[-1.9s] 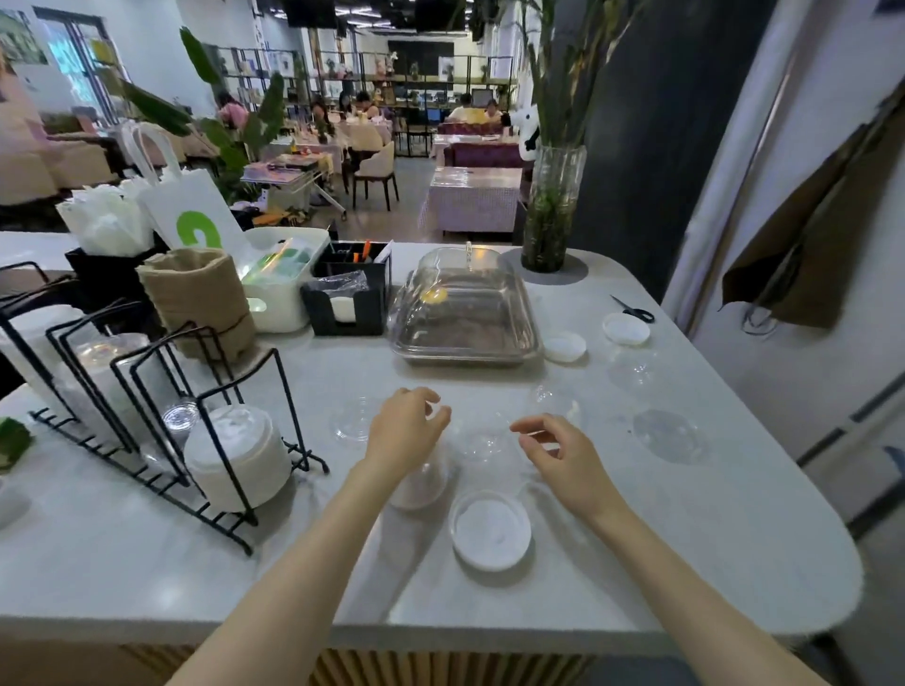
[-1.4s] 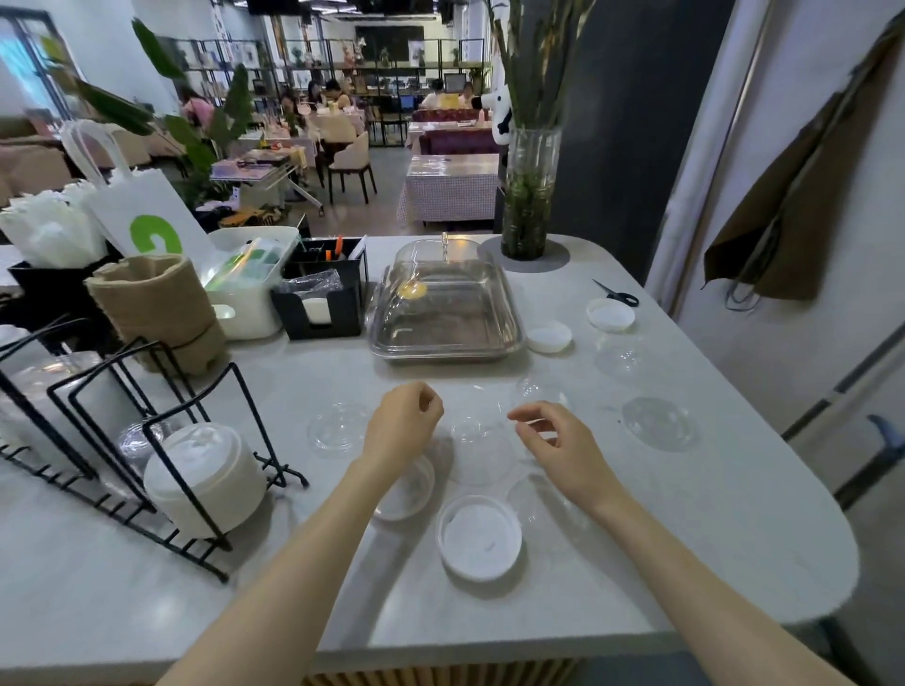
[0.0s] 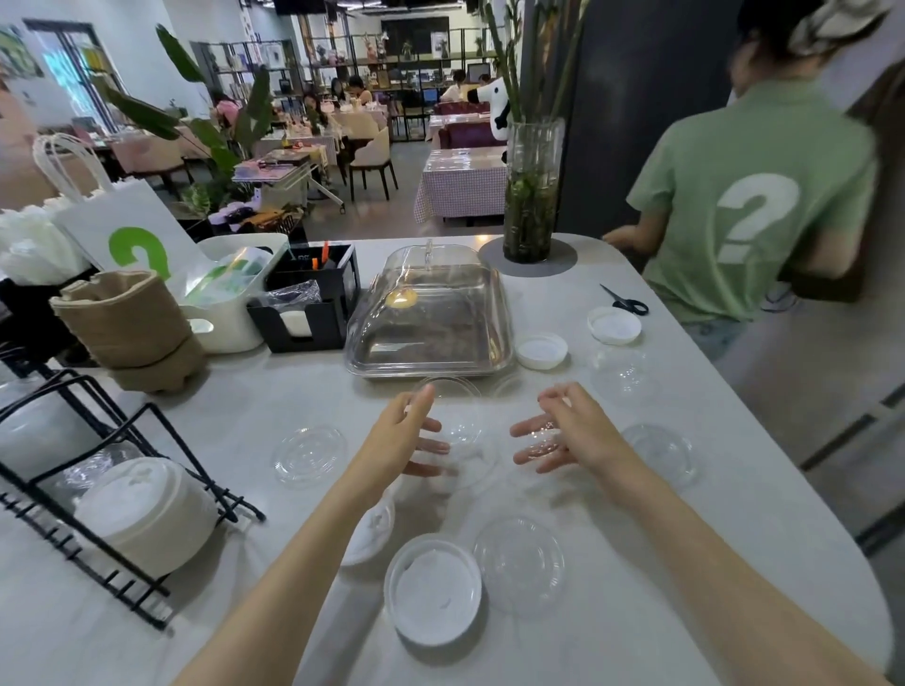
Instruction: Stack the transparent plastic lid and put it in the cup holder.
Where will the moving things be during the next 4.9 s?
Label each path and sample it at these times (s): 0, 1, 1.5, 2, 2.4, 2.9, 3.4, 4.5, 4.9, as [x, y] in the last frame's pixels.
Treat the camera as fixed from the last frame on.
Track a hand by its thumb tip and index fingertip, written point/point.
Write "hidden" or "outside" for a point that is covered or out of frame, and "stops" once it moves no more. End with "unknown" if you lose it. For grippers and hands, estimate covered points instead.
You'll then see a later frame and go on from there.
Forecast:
clear dome lid: [450, 417] [533, 424] [533, 423] [527, 425] [531, 448] [537, 444] [473, 434] outside outside
clear dome lid: [537, 440] [521, 426] [519, 426] [516, 427] [521, 450] [527, 446] [462, 439] outside [10, 430]
clear dome lid: [621, 371] [620, 371] [617, 390] [535, 423] [534, 454] [519, 449] [451, 444] outside [38, 428]
left hand: [430, 383]/[433, 399] [490, 418]/[506, 415] [496, 384]/[502, 413] [502, 409]/[507, 417] [494, 405]/[508, 432] [498, 466]/[496, 452] [437, 428]/[424, 435] outside outside
right hand: [540, 399]/[538, 401] [630, 392]/[621, 368] [614, 397]/[601, 392] [565, 453]/[548, 452] [550, 460]/[544, 464] [560, 462]/[545, 449] [487, 430]/[485, 428] [18, 326]/[10, 324] [76, 383]/[64, 399]

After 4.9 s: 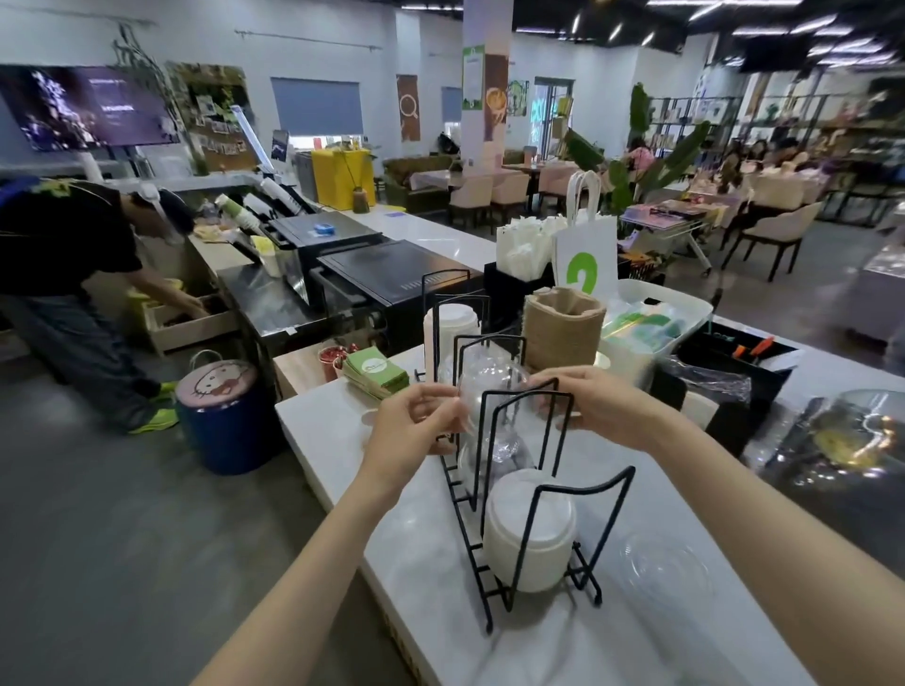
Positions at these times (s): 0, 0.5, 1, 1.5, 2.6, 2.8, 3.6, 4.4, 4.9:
clear dome lid: [492, 396] [495, 452] [498, 453] stops
clear dome lid: [492, 396] [494, 452] [497, 453] hidden hidden hidden hidden hidden hidden
clear dome lid: [492, 396] [494, 452] [497, 453] hidden hidden hidden hidden hidden hidden
flat clear plastic lid: [667, 573] [667, 573] [667, 573] [667, 573] [667, 573] [667, 573] [695, 565] outside outside
left hand: [459, 399]/[456, 391] [460, 444]/[461, 447] [457, 447]/[467, 459] [444, 422]/[453, 436] [699, 609]/[708, 656] [688, 591]/[688, 604] [722, 526]/[723, 538] outside outside
right hand: [534, 379]/[520, 387] [531, 439]/[523, 441] [536, 448]/[522, 454] [547, 435]/[539, 448] [819, 681]/[800, 675] [813, 678]/[795, 672] outside outside outside

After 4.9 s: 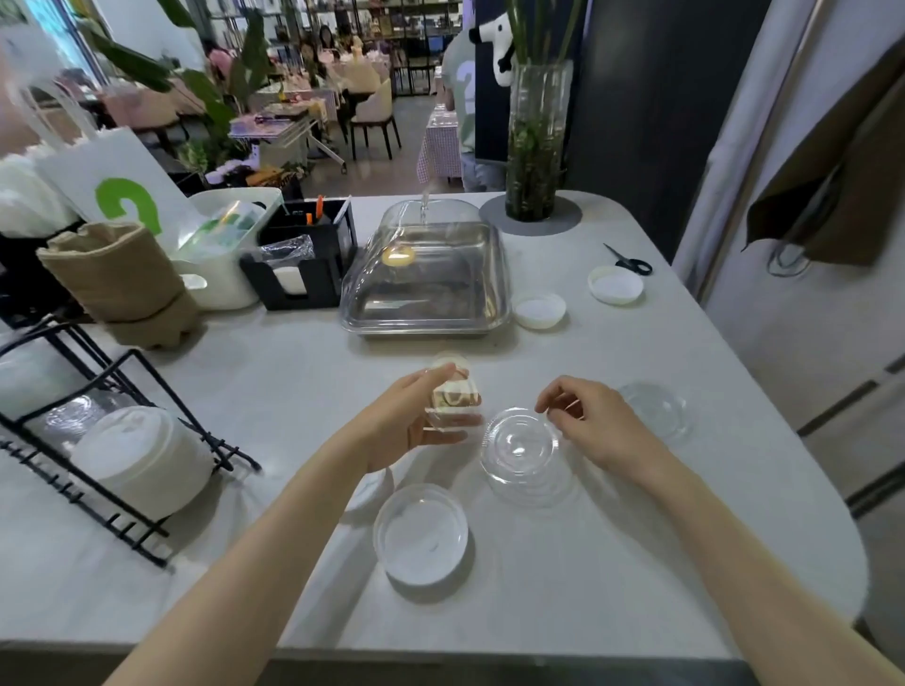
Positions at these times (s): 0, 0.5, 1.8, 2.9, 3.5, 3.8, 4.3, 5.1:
flat clear plastic lid: [451, 392] [503, 360] [546, 389] [545, 387] [559, 380] [535, 374] [408, 368] outside
flat clear plastic lid: [520, 447] [583, 386] [558, 390] [555, 385] [570, 377] [547, 371] [420, 363] outside
flat clear plastic lid: [655, 412] hidden [646, 399] [581, 382] [572, 377] [548, 371] [420, 363] outside
left hand: [455, 366]/[470, 377] [520, 365]/[536, 381] [523, 381]/[539, 366] [547, 380]/[555, 371] [555, 353]/[560, 365] [507, 366]/[523, 376] [382, 360]/[376, 338] outside
right hand: [557, 416]/[541, 414] [602, 356]/[596, 353] [622, 427]/[642, 352] [565, 404]/[586, 332] [590, 386]/[595, 375] [567, 369]/[564, 355] [445, 342]/[440, 312] outside

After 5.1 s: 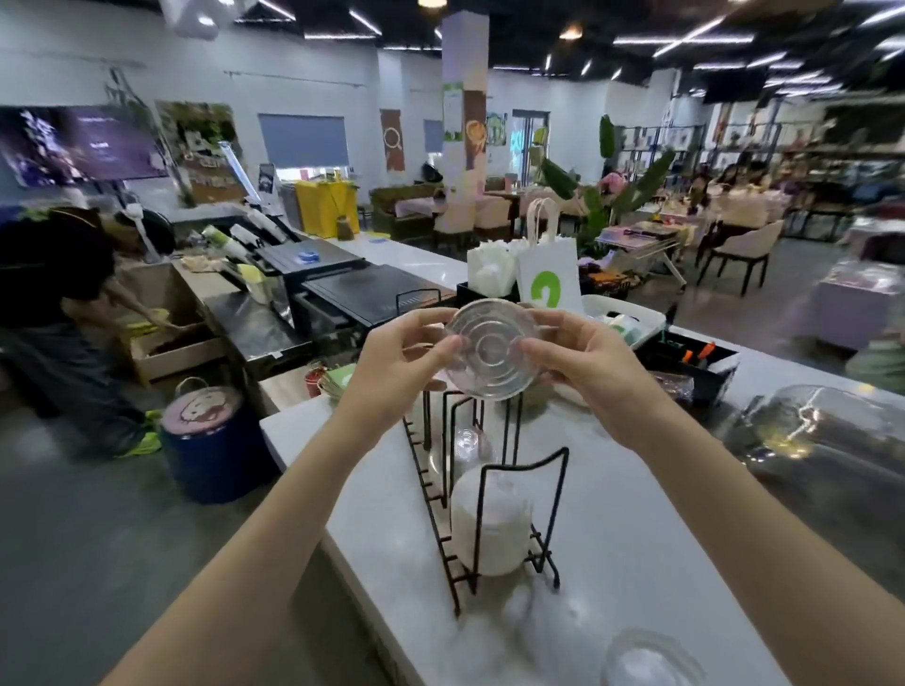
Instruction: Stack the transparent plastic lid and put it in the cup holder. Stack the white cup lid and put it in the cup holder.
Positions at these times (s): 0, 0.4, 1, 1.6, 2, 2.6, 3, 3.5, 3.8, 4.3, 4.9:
flat clear plastic lid: [491, 349] [436, 299] [444, 356] [449, 368] [446, 368] [446, 369] [444, 368] hidden hidden hidden hidden
flat clear plastic lid: [491, 349] [436, 299] [444, 356] [449, 368] [446, 368] [446, 369] [444, 368] hidden hidden hidden hidden
flat clear plastic lid: [491, 349] [436, 299] [444, 356] [449, 368] [446, 368] [446, 369] [444, 368] [443, 365] [443, 365] hidden hidden
left hand: [459, 339]/[461, 311] [411, 297]/[409, 277] [415, 348]/[413, 348] [410, 368]/[415, 365] [409, 366]/[412, 369] [414, 369]/[415, 374] [411, 366]/[423, 386] [392, 336]/[401, 352] [402, 278]/[421, 304] [560, 385]/[582, 432] [645, 659]/[626, 601]
right hand: [521, 348]/[516, 322] [458, 299]/[459, 280] [462, 348]/[462, 345] [470, 361]/[468, 360] [473, 350]/[469, 366] [465, 361]/[460, 366] [460, 372]/[455, 381] [488, 315]/[477, 337] [506, 281]/[500, 288] [661, 418]/[651, 424] outside

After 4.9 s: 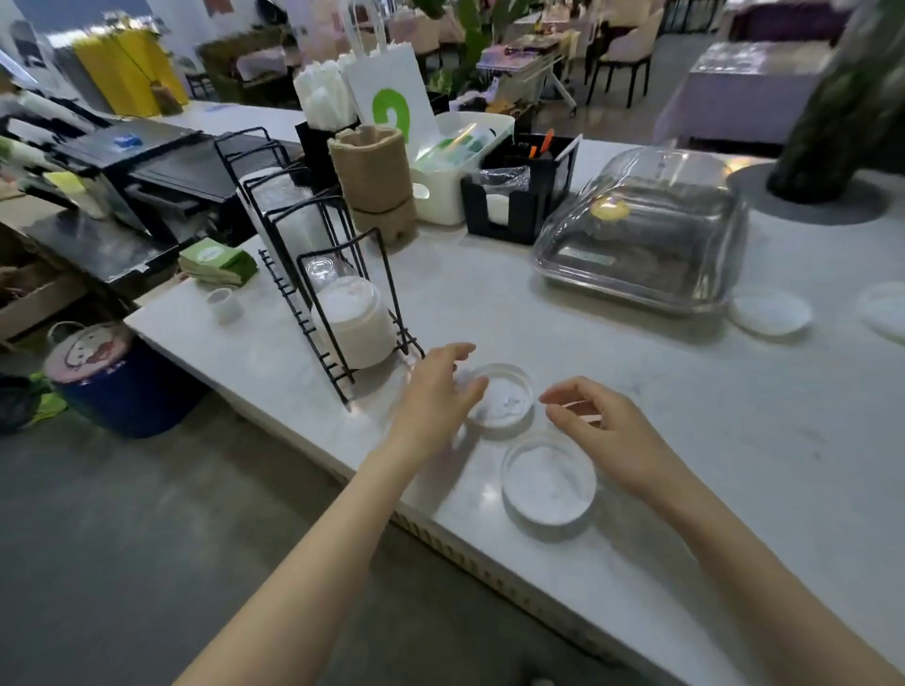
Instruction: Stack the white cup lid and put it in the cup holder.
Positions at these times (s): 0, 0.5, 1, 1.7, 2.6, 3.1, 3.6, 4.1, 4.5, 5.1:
white cup lid: [499, 396] [484, 397] [478, 396] [646, 347] [696, 348] [702, 348] [684, 361] [678, 348] [667, 348] [682, 358]
white cup lid: [769, 313] [769, 313] [769, 313] [769, 313] [775, 372] [774, 383] [769, 382] [766, 380] [766, 379] [768, 388]
left hand: [482, 380]/[470, 351] [490, 392]/[480, 384] [483, 382]/[473, 363] [630, 324]/[654, 323] [682, 318]/[711, 322] [680, 333]/[701, 323] [662, 361]/[670, 342] [654, 346]/[666, 328] [649, 343]/[656, 327] [652, 348]/[665, 321]
right hand: [550, 408]/[543, 402] [522, 474]/[525, 411] [550, 445]/[546, 432] [733, 350]/[745, 332] [771, 345]/[767, 343] [789, 358]/[795, 342] [783, 370]/[792, 340] [771, 374]/[782, 345] [770, 377]/[783, 347] [793, 374]/[784, 363]

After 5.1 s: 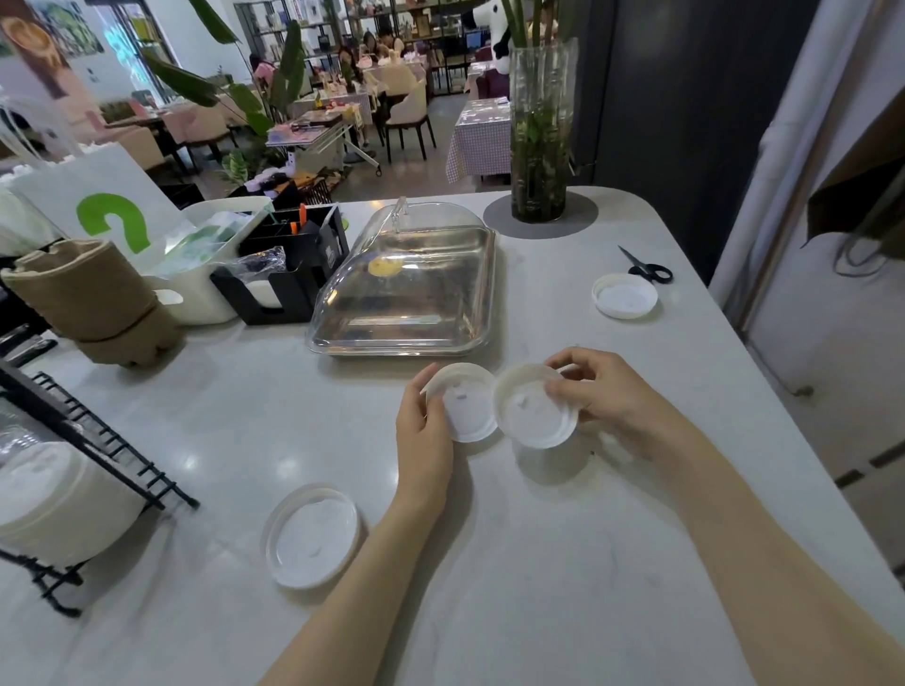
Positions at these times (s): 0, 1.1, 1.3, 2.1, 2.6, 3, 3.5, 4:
white cup lid: [462, 402] [481, 414] [484, 408] [491, 389] [501, 403] [473, 399] [228, 344] outside
white cup lid: [536, 406] [483, 413] [486, 408] [492, 393] [506, 407] [473, 400] [218, 345] outside
left hand: [435, 400]/[439, 369] [457, 397]/[467, 379] [467, 394]/[465, 374] [434, 367]/[486, 377] [489, 407]/[495, 382] [473, 414]/[449, 363] [219, 353]/[186, 301] outside
right hand: [549, 388]/[540, 379] [502, 387]/[502, 377] [508, 383]/[494, 381] [502, 390]/[509, 370] [521, 390]/[509, 360] [491, 353]/[489, 355] [235, 304]/[239, 304] outside

